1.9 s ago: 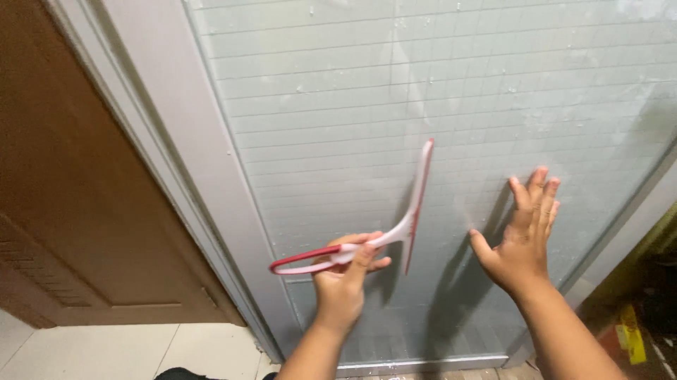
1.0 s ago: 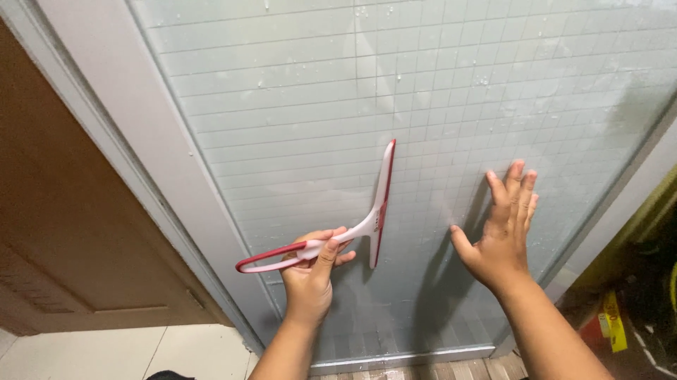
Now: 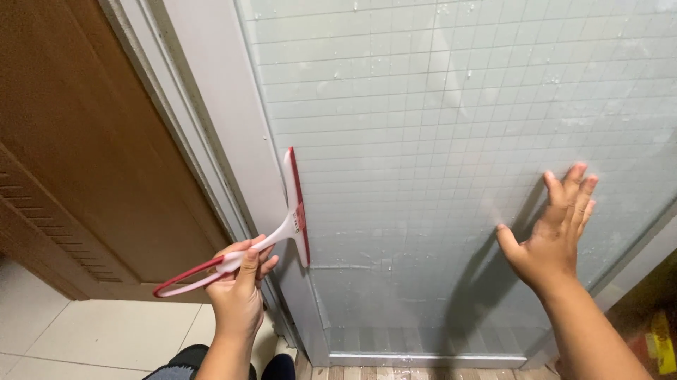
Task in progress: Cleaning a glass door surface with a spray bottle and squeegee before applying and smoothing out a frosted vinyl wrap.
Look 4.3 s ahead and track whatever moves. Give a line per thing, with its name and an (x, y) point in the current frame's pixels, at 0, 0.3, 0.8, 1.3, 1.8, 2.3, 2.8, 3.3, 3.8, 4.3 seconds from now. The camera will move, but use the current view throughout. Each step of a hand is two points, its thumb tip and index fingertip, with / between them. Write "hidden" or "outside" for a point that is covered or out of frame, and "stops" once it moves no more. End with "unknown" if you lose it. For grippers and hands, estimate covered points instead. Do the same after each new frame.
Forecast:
red and white squeegee: (281, 233) (282, 234) (408, 208) (491, 172) (459, 173) (473, 173) (473, 170) (452, 172) (410, 175) (345, 182)
left hand: (251, 250)/(248, 244) (254, 252)/(251, 246) (379, 219)/(379, 211) (466, 178)/(460, 173) (434, 178)/(430, 173) (442, 179)/(439, 175) (444, 175)/(439, 172) (423, 175)/(420, 171) (380, 182)/(377, 176) (312, 193)/(310, 185)

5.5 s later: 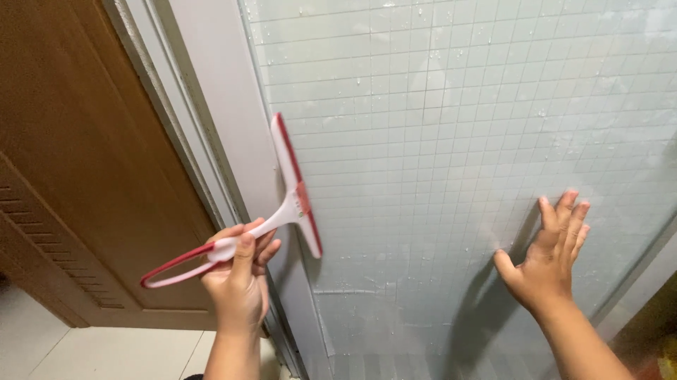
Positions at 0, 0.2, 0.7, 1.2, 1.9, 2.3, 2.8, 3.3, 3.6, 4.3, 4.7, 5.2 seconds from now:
red and white squeegee: (280, 217) (330, 204) (361, 203) (292, 209) (267, 216) (339, 212) (457, 206) (429, 207) (412, 208) (373, 209) (337, 211) (286, 218)
left hand: (247, 235)/(241, 228) (300, 219)/(297, 209) (331, 213)/(329, 206) (257, 221)/(256, 217) (235, 230)/(230, 225) (307, 226)/(304, 214) (429, 211)/(429, 204) (399, 213)/(396, 208) (381, 214)/(377, 209) (341, 216)/(338, 211) (304, 221)/(303, 215) (250, 230)/(248, 227)
right hand: (500, 252)/(542, 198) (499, 254)/(543, 200) (474, 245)/(500, 191) (475, 252)/(498, 194) (472, 254)/(498, 195) (470, 256)/(495, 196) (474, 259)/(494, 200) stops

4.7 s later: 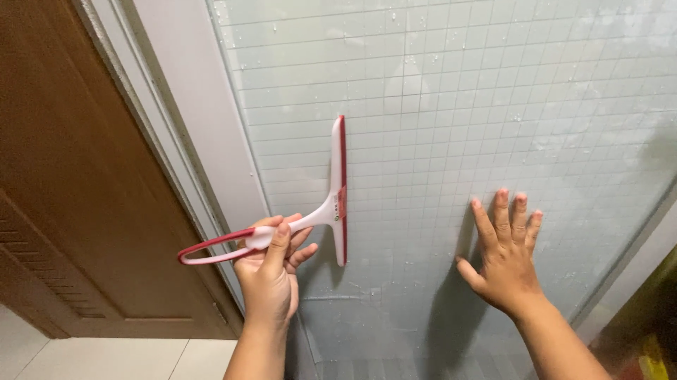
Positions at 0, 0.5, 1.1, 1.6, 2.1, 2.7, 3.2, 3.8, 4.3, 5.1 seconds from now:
red and white squeegee: (318, 216) (266, 224) (279, 242) (427, 281) (524, 203) (459, 211) (490, 206) (546, 202) (629, 200) (671, 208)
left hand: (284, 227)/(284, 220) (227, 237)/(226, 233) (249, 256)/(246, 251) (398, 311)/(427, 307) (296, 241)/(263, 224) (349, 256)/(331, 234) (345, 263)/(328, 241) stops
right hand: (459, 261)/(476, 203) (459, 260)/(475, 201) (467, 254)/(490, 205) (437, 296)/(432, 300) (532, 206)/(532, 194) (467, 212)/(461, 204) (502, 205)/(497, 199) (562, 202)/(556, 196) (648, 197)/(649, 195) outside

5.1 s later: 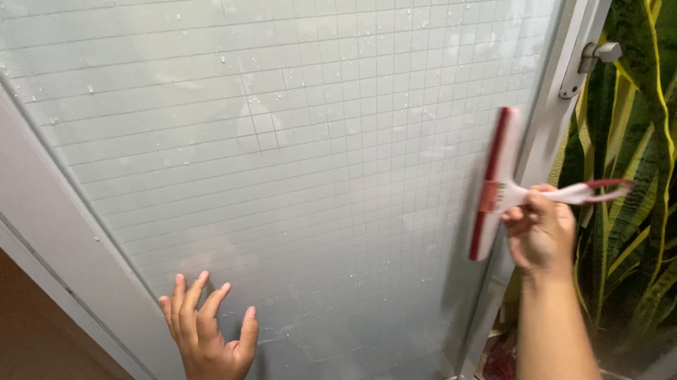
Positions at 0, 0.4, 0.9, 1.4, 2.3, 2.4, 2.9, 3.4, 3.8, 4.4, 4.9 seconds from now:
red and white squeegee: (519, 196) (413, 215) (498, 191) (531, 199) (387, 247) (400, 244) (484, 230) (517, 233) (529, 236) (426, 259) (504, 244)
left hand: (249, 309)/(226, 291) (258, 307)/(236, 289) (262, 307)/(239, 289) (259, 308)/(238, 290) (209, 340)/(180, 318) (204, 338)/(174, 316) (206, 338)/(175, 316) (213, 336)/(185, 313) (208, 336)/(178, 312) (222, 339)/(195, 315) (221, 335)/(194, 311)
right hand: (528, 191)/(536, 189) (420, 209)/(425, 206) (509, 188)/(517, 188) (539, 196)/(550, 199) (397, 248)/(401, 244) (411, 244)/(415, 241) (496, 230)/(500, 229) (530, 231)/(533, 234) (541, 233)/(543, 237) (434, 260)/(441, 260) (514, 243)/(522, 246)

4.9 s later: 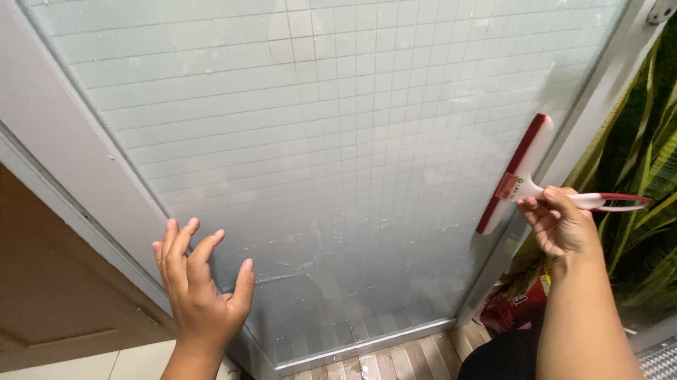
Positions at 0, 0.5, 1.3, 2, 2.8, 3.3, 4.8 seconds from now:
red and white squeegee: (534, 192) (558, 192) (548, 194) (566, 189) (441, 184) (534, 170) (485, 173)
left hand: (247, 262)/(219, 237) (245, 262)/(219, 237) (261, 261)/(235, 234) (255, 260)/(228, 235) (264, 251)/(242, 226) (263, 248)/(240, 225) (266, 252)/(245, 229)
right hand: (545, 192)/(554, 194) (565, 193)/(576, 198) (557, 192)/(569, 199) (575, 190)/(586, 199) (448, 180)/(455, 182) (544, 167)/(556, 170) (500, 172)/(504, 168)

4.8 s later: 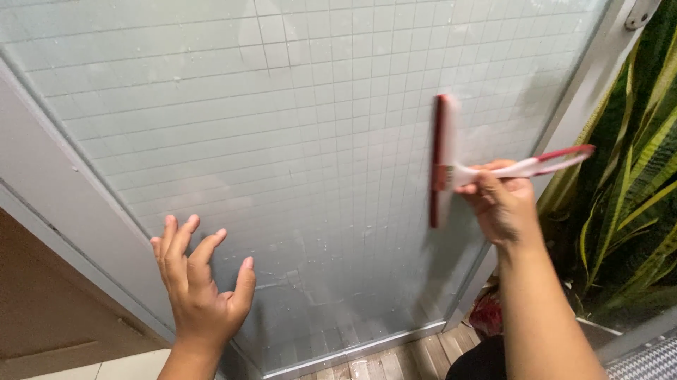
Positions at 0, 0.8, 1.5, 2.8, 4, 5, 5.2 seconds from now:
red and white squeegee: (467, 176) (555, 172) (470, 186) (396, 247) (310, 257) (203, 287) (189, 292)
left hand: (246, 259)/(222, 236) (253, 261)/(230, 237) (289, 288)/(278, 268) (357, 269)/(355, 263) (266, 288)/(258, 280) (149, 332)/(138, 326) (133, 340)/(122, 333)
right hand: (481, 174)/(485, 171) (572, 168)/(575, 173) (492, 212)/(483, 203) (486, 189)/(481, 193) (451, 193)/(447, 199) (445, 193)/(443, 200) (445, 193)/(443, 199)

